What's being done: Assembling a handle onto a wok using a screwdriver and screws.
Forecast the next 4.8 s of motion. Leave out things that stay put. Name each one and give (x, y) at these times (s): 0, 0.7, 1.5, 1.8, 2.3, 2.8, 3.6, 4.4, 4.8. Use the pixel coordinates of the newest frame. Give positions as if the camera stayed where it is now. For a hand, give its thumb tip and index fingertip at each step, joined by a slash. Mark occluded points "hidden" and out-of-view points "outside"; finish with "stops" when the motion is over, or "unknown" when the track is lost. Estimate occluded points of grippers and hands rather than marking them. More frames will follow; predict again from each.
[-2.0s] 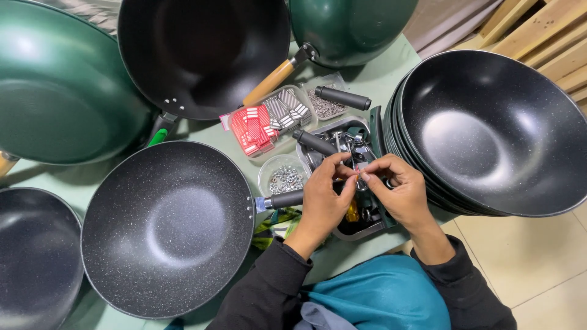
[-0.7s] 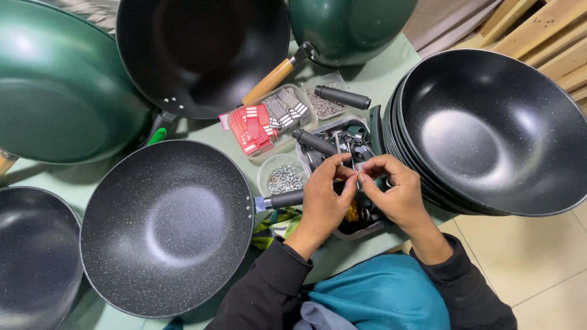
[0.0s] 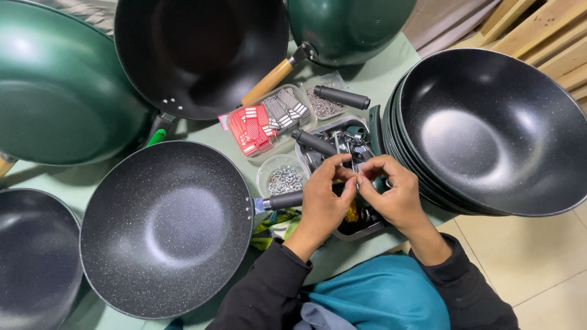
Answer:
right hand: (358, 175)/(362, 170) (358, 175)/(363, 171) (355, 177)/(359, 176) (355, 177)/(359, 178) (356, 174)/(362, 176) (355, 177)/(361, 183) (359, 175)/(371, 170) stops

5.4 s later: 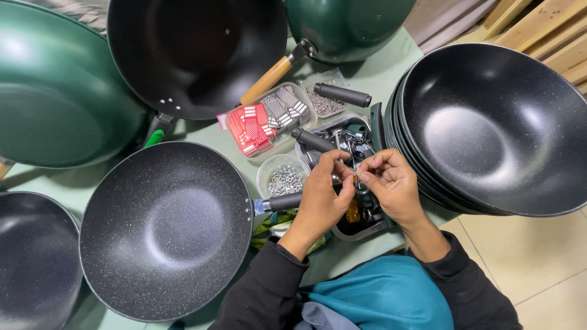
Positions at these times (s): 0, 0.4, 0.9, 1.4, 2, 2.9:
right hand: (360, 173)/(375, 166) (360, 173)/(377, 167) (359, 174)/(378, 167) (359, 172)/(377, 166) (361, 170)/(375, 160) (370, 166)/(373, 162)

